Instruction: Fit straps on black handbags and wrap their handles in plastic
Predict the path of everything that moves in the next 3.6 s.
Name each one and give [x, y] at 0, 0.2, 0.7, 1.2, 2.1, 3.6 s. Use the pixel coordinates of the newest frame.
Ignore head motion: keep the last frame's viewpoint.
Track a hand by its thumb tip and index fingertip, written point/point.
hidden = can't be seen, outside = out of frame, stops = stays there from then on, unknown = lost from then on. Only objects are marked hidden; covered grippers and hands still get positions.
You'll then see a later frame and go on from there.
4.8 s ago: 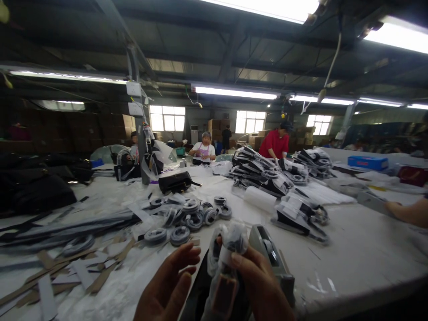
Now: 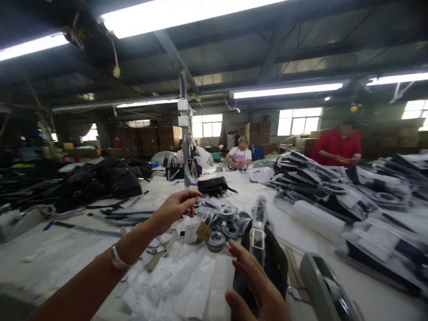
paper hang tag with string: [203, 232] [238, 291] outside [244, 320] outside [242, 288]
left hand: [200, 200]/[203, 197] [231, 229]/[236, 223] [250, 243]/[251, 233] [254, 253]/[253, 247] [252, 267]/[253, 266] [249, 268]/[246, 248]
right hand: [230, 289]/[233, 247] [221, 285]/[230, 236] outside/[239, 290] [268, 314]/[243, 295] [305, 317]/[283, 317] [283, 296]/[282, 296]

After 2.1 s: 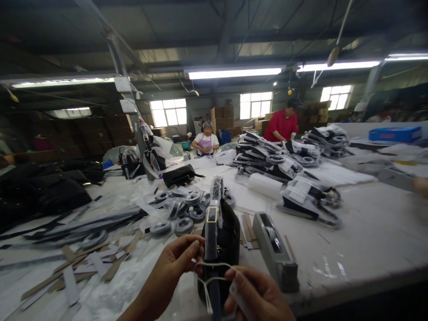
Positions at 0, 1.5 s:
paper hang tag with string: [238, 295] [195, 262]
left hand: [200, 242]/[203, 240] [201, 242]/[201, 226]
right hand: [239, 264]/[228, 270] [226, 255]/[226, 255]

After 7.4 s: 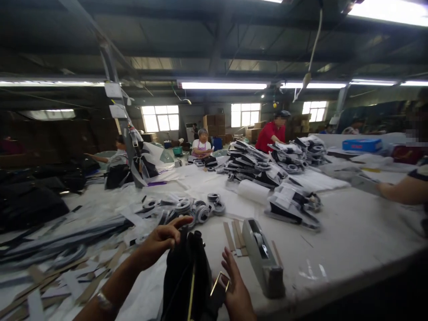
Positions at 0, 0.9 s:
black handbag with gold clasp: [189, 281] [180, 308]
left hand: [180, 242]/[179, 248] [153, 301]/[159, 278]
right hand: [218, 271]/[225, 250] [225, 252]/[223, 235]

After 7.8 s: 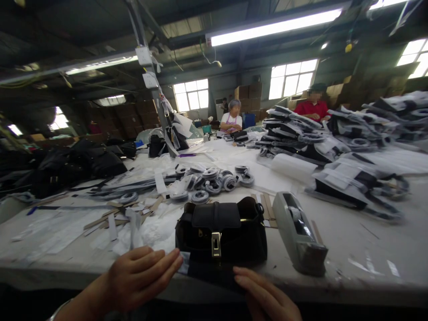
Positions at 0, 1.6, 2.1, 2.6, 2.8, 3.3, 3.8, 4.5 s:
black strap with plastic sleeve: [204, 268] [163, 308] [161, 310] [175, 296] [176, 294] [173, 290] [199, 223] [271, 193]
left hand: [167, 273]/[182, 263] [146, 283]/[154, 278] [146, 287]/[153, 281] [155, 289]/[156, 292] [153, 287]/[153, 294] [151, 282]/[152, 287] [177, 205]/[177, 208] [268, 191]/[261, 199]

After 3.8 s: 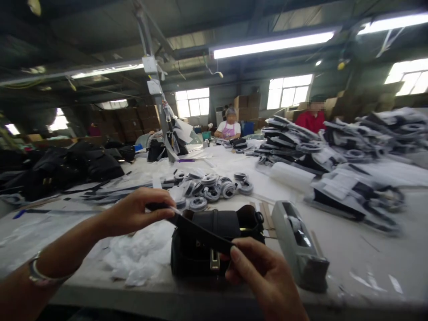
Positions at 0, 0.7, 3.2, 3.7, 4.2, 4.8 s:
black handbag with gold clasp: [217, 243] [217, 243] [238, 236] [238, 238] [240, 254] [233, 255]
black strap with plastic sleeve: [198, 232] [272, 202] [259, 220] [258, 220] [265, 230] [268, 243]
left hand: [176, 212]/[176, 215] [269, 200]/[262, 208] unknown
right hand: [230, 248]/[226, 251] [280, 199]/[272, 204] [251, 227]/[257, 217] [250, 229]/[256, 216] [266, 233]/[264, 225] [293, 263]/[290, 265]

